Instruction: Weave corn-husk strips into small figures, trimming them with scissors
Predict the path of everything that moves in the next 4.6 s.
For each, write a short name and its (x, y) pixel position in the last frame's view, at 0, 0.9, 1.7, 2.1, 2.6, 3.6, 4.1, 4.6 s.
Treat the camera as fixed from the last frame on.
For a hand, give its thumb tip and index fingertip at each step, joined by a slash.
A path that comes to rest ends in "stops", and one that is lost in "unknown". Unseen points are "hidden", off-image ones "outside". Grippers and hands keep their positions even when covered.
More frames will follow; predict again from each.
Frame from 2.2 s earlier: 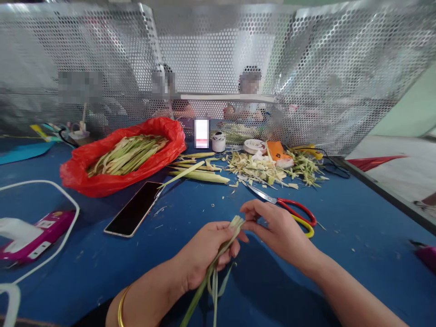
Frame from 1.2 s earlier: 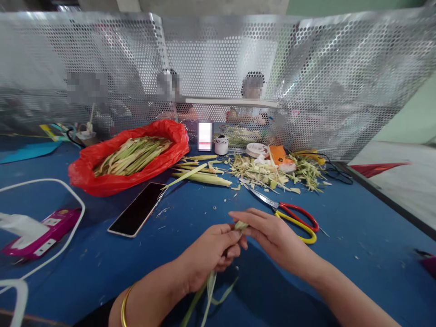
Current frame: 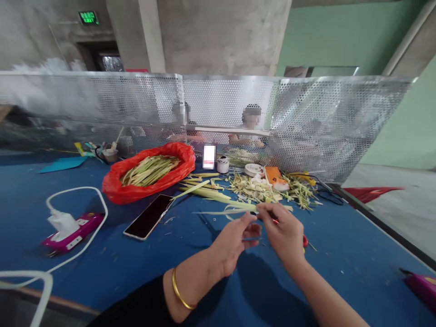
bunch of pale green corn-husk strips: (235, 208) (217, 213) (216, 227) (224, 243) (234, 242) (254, 228) (245, 244) (238, 242)
left hand: (250, 211)/(258, 220) (210, 192)/(215, 190) (223, 190)/(225, 200) (244, 204)/(243, 219) (256, 217)/(253, 234) (261, 241)/(262, 249) (255, 219)/(263, 229) (258, 218)/(261, 230)
right hand: (262, 209)/(258, 210) (236, 240)/(228, 238) (223, 254)/(220, 246) (252, 211)/(245, 211) (249, 214)/(247, 217) (270, 198)/(271, 205) (253, 211)/(257, 220) (251, 212)/(254, 221)

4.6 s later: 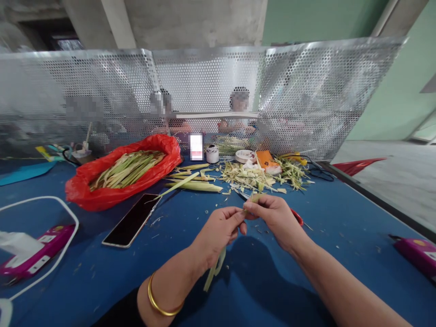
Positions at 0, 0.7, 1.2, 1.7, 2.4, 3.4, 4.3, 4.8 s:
bunch of pale green corn-husk strips: (230, 238) (234, 225) (232, 230) (231, 227) (190, 234) (196, 230) stops
left hand: (251, 208)/(254, 221) (248, 209)/(250, 220) (251, 208)/(249, 223) (243, 209)/(245, 218) (201, 205)/(204, 205) (209, 211)/(210, 218) stops
right hand: (242, 203)/(246, 212) (243, 203)/(249, 213) (243, 205)/(245, 211) (240, 204)/(244, 212) (250, 214)/(246, 218) (266, 173)/(264, 176) (270, 160)/(270, 159) (277, 151)/(277, 152)

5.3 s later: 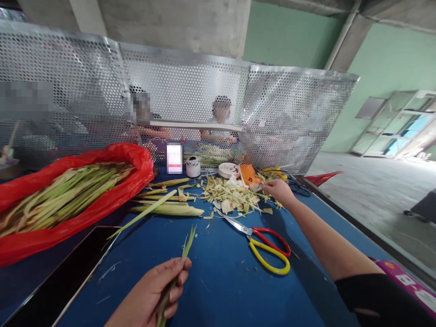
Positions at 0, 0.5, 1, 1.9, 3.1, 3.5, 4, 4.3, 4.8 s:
bunch of pale green corn-husk strips: (170, 289) (169, 289) (170, 291) (171, 291) (172, 290) (174, 290) (169, 297) (166, 303) (160, 313)
right hand: (262, 179)/(263, 175) (243, 192)/(243, 187) (240, 192)/(239, 187) (247, 174)/(246, 172) (242, 191)/(244, 194) (249, 207)/(248, 209) (233, 165)/(235, 162) (231, 161)/(233, 159) (252, 203)/(249, 207)

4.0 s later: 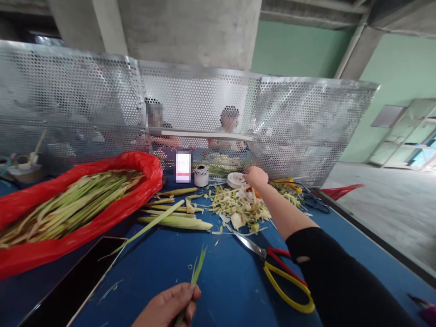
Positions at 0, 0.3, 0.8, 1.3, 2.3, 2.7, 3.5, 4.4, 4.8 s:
bunch of pale green corn-husk strips: outside outside outside outside (178, 307) (170, 290) (150, 261) stops
thin white thread: hidden hidden (261, 225) (236, 308) (219, 266) (229, 264) (222, 250) (233, 241) (240, 243)
right hand: (243, 175)/(245, 171) (240, 170)/(242, 168) (272, 223)/(267, 226) (245, 297)/(242, 296) (268, 257)/(270, 267) (284, 241)/(282, 242) (291, 230)/(292, 231) (318, 217)/(334, 231) (348, 222)/(372, 239)

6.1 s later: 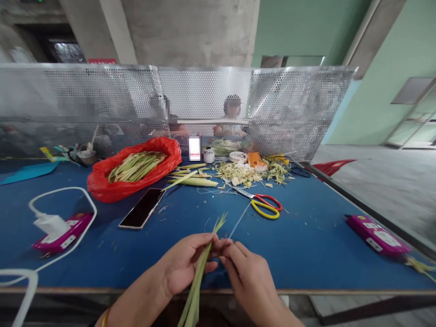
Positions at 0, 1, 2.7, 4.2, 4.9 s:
bunch of pale green corn-husk strips: (201, 268) (169, 280) (176, 251) (197, 225) (196, 227)
scissors with red and yellow handles: (255, 199) (264, 203) hidden (257, 207) (246, 203)
thin white thread: (238, 221) (214, 220) (215, 212) (220, 200) (217, 202)
left hand: (216, 236)/(219, 242) (186, 238)/(186, 238) (187, 217)/(190, 219) (221, 204)/(214, 210) (220, 205)/(213, 209)
right hand: (226, 256)/(224, 265) (274, 213)/(265, 197) unknown

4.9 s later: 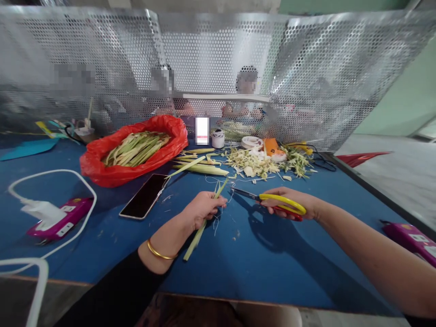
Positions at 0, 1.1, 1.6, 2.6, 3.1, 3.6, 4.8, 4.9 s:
bunch of pale green corn-husk strips: (204, 223) (198, 218) (198, 218) (198, 214) (181, 203) (163, 195) (162, 191) (160, 191)
scissors with red and yellow handles: (266, 201) (277, 204) (261, 203) (253, 201) (293, 212) (279, 209) stops
thin white thread: (228, 196) (224, 192) (222, 192) (212, 200) (198, 190) (181, 186) (172, 191) (171, 192)
left hand: (233, 200)/(224, 203) (224, 192)/(217, 195) (222, 191)/(216, 195) (222, 189)/(215, 193) (202, 178)/(196, 182) (184, 179)/(185, 180) (182, 175)/(185, 173) (181, 174)/(184, 171)
right hand: (260, 202)/(261, 205) (274, 201)/(274, 213) (257, 194)/(255, 209) (246, 193)/(247, 206) (291, 218)/(287, 208) (258, 202)/(253, 196) (236, 158)/(236, 155) (232, 158)/(233, 155)

